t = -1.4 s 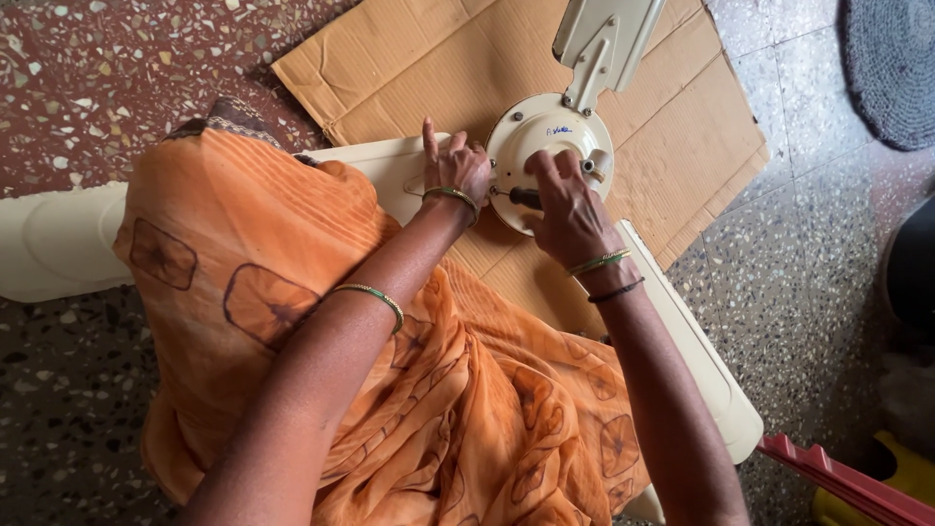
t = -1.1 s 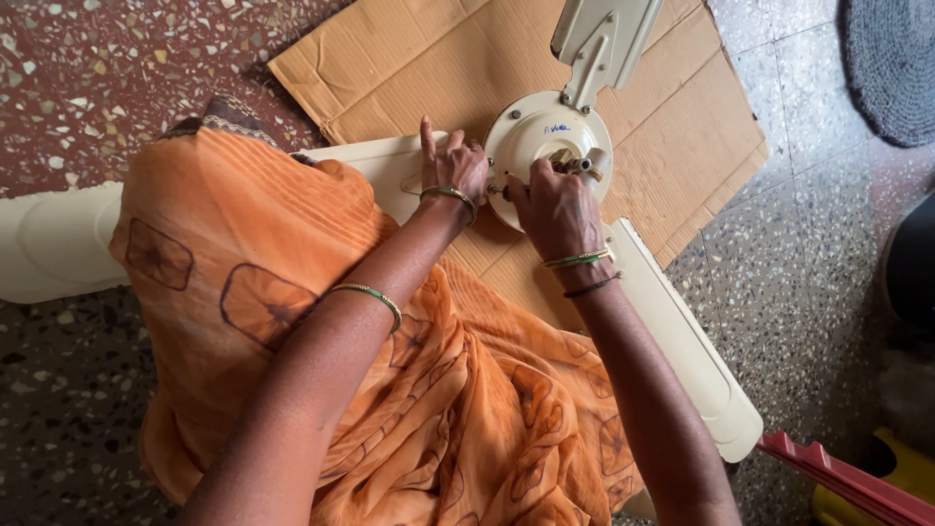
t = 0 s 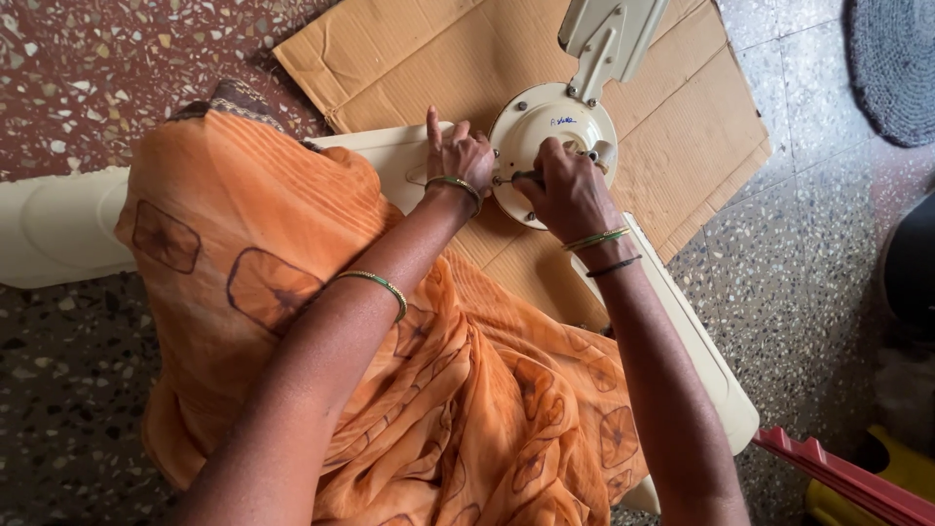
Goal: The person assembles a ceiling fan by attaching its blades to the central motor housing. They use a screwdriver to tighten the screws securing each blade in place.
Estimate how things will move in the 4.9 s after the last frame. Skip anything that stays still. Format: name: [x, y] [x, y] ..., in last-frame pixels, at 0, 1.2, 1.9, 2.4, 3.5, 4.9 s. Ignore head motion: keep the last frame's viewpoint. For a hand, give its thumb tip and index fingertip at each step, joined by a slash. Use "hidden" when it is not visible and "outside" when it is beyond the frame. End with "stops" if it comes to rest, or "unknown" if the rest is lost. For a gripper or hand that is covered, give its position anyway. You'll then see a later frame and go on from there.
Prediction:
black-handled screwdriver: [522, 180] [515, 177] [519, 179] [515, 176] [517, 173] [496, 175]
left hand: [471, 173]/[473, 139] [478, 177]/[473, 138] [475, 172]/[470, 137] [477, 163]/[472, 133] [470, 175]/[469, 139] [480, 154]/[467, 158]
right hand: [517, 182]/[543, 167] [517, 171]/[548, 167] [512, 185]/[536, 164] [498, 179]/[534, 172] [517, 184]/[532, 166] [503, 176]/[511, 173]

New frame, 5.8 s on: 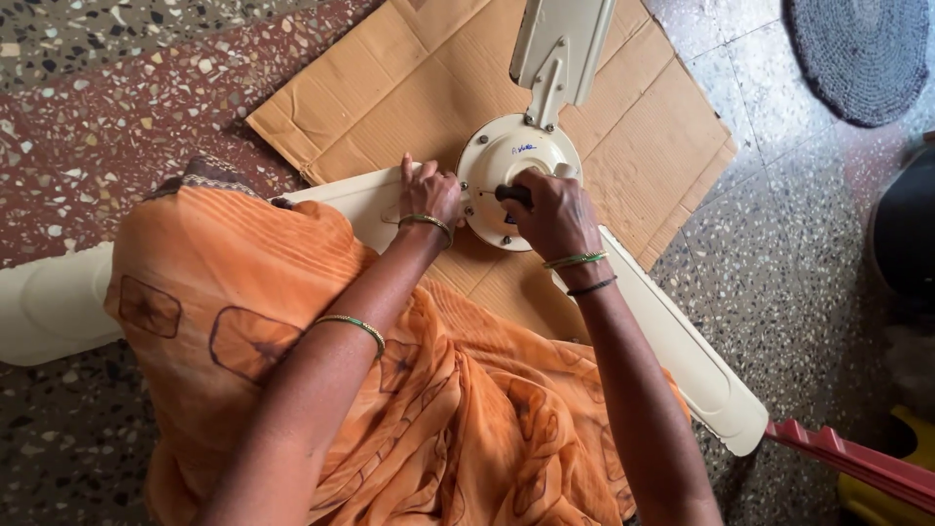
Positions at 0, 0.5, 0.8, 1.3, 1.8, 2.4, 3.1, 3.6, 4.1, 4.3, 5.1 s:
black-handled screwdriver: [507, 193] [490, 183] [485, 184] [467, 179] [481, 181] [486, 182] [495, 212] [495, 212] [480, 207] [485, 207] [493, 212]
left hand: [458, 216]/[445, 184] [460, 215]/[446, 184] [460, 217]/[444, 180] [459, 211]/[447, 185] [461, 211]/[450, 187] [460, 214]/[449, 182] [447, 203]/[443, 194] [447, 200]/[445, 191] [457, 211]/[445, 193] [453, 213]/[443, 187] [447, 203]/[446, 184]
right hand: [506, 203]/[515, 194] [489, 193]/[501, 184] [490, 192]/[500, 184] [476, 174]/[483, 179] [492, 181]/[490, 171] [478, 185]/[498, 184] [495, 224]/[507, 207] [494, 225]/[506, 207] [483, 207]/[495, 215] [482, 212]/[503, 217] [479, 210]/[501, 202]

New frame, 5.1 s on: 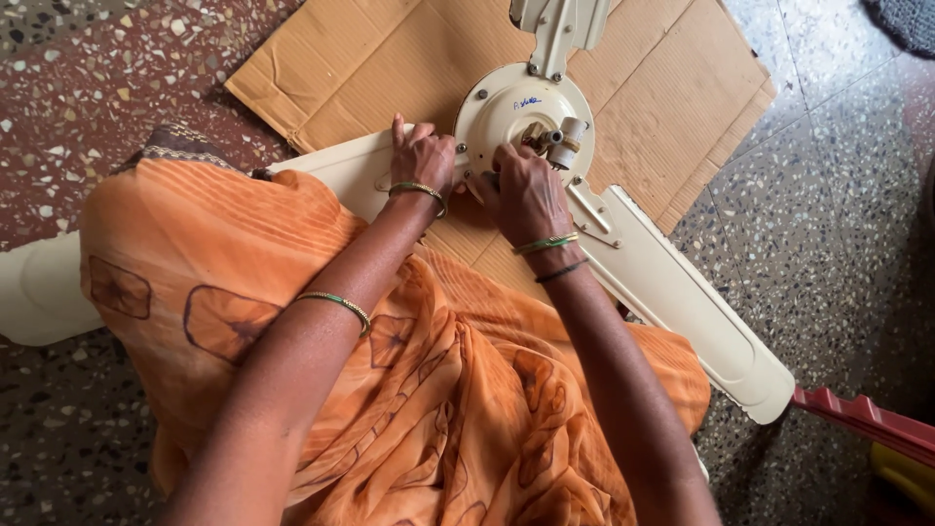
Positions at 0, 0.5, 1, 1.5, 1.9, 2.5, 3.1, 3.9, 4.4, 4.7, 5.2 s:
black-handled screwdriver: [489, 178] [480, 180] [516, 196] [537, 203] [519, 203] [514, 203] [529, 213] [531, 213] [519, 213] [520, 208] [502, 201]
left hand: [449, 168]/[446, 148] [443, 155]/[444, 150] [462, 190]/[452, 158] [463, 189]/[452, 160] [465, 195]/[454, 161] [464, 193]/[454, 160] [462, 180]/[472, 150] [471, 183]/[469, 176] [479, 177]/[468, 171] [469, 179]/[468, 170] [471, 170]/[470, 166]
right hand: [474, 177]/[498, 167] [471, 182]/[490, 175] [529, 209]/[530, 184] [524, 209]/[554, 181] [511, 211]/[530, 195] [511, 210]/[528, 196] [524, 224]/[543, 204] [521, 226]/[553, 193] [515, 224]/[536, 193] [515, 225]/[538, 190] [511, 218]/[515, 186]

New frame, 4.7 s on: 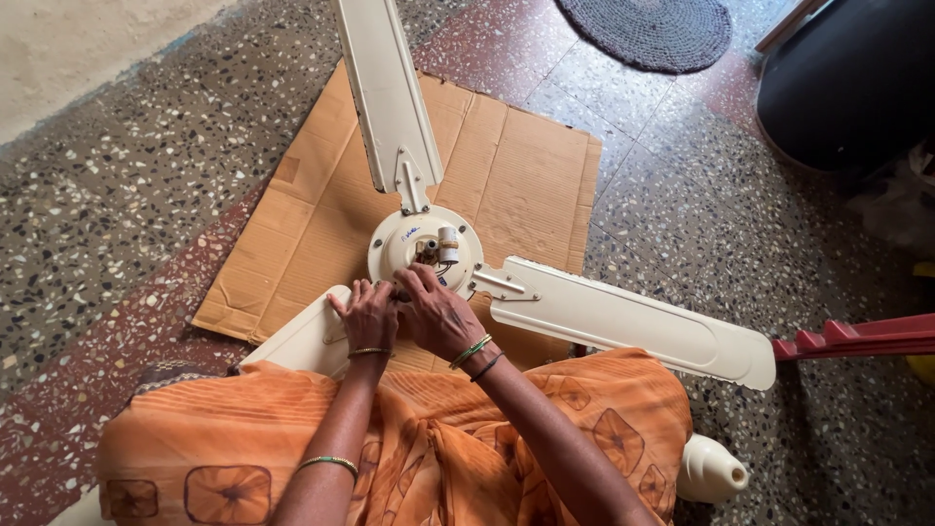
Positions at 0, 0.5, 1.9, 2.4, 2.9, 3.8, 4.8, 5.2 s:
black-handled screwdriver: [400, 297] [398, 298] [398, 300] [380, 291] [383, 284] [387, 302] [393, 300] [400, 321]
left hand: [388, 297]/[387, 291] [385, 290]/[385, 287] [392, 310]/[362, 265] [393, 310]/[374, 292] [388, 298]/[373, 281] [392, 225]/[382, 239] [392, 222]/[383, 238] [396, 257]/[389, 254]
right hand: [407, 310]/[404, 279] [412, 308]/[401, 284] [410, 295]/[399, 289] [378, 283]/[394, 288] [383, 284]/[392, 283] [393, 302]/[400, 302] [395, 303]/[406, 305] [399, 328]/[408, 322]

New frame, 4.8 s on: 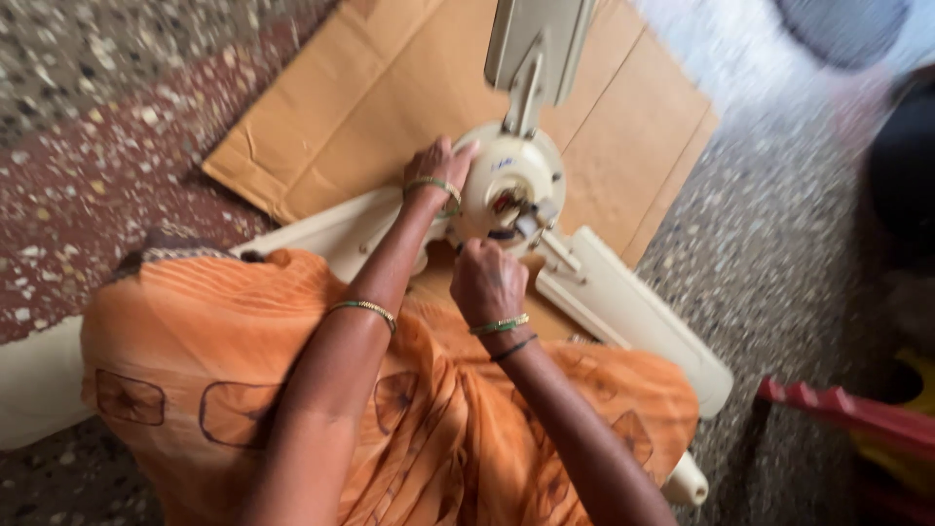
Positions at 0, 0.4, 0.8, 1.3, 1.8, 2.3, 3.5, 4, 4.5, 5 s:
black-handled screwdriver: [460, 251] [464, 281] [476, 275] [456, 249] [437, 219] [444, 217] [497, 259] [582, 290] [581, 270] [573, 257]
left hand: [476, 143]/[448, 150] [462, 186]/[447, 172] [442, 207]/[436, 200] [436, 199]/[435, 201] [439, 187]/[440, 175] [447, 188]/[437, 165] [451, 179]/[445, 157] [453, 177]/[444, 151] [451, 181]/[443, 154] [500, 134]/[466, 147]
right hand: [462, 255]/[473, 263] [460, 290]/[472, 287] [469, 285]/[482, 258] [451, 259]/[460, 242] [445, 232]/[445, 223] [451, 224]/[457, 217] [489, 267]/[497, 259] [573, 292]/[584, 288] [573, 276]/[585, 270] [574, 259]/[569, 256]

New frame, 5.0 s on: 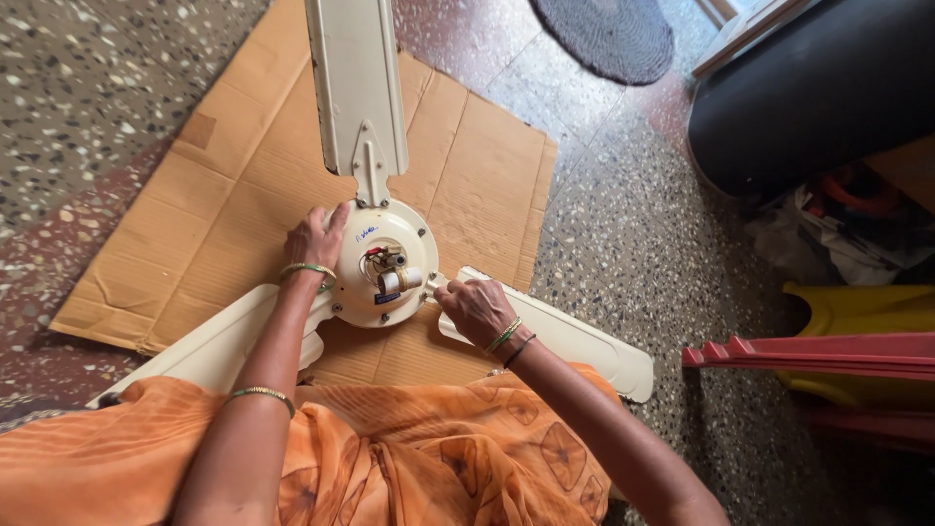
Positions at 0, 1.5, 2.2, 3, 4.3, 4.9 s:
black-handled screwdriver: [446, 292] [456, 283] [440, 271] [458, 271] [364, 203] [370, 203]
right hand: [446, 294]/[443, 292] [450, 291]/[458, 279] [445, 268]/[450, 270] [449, 275]/[458, 267] [375, 200]/[376, 202] [374, 198]/[374, 200]

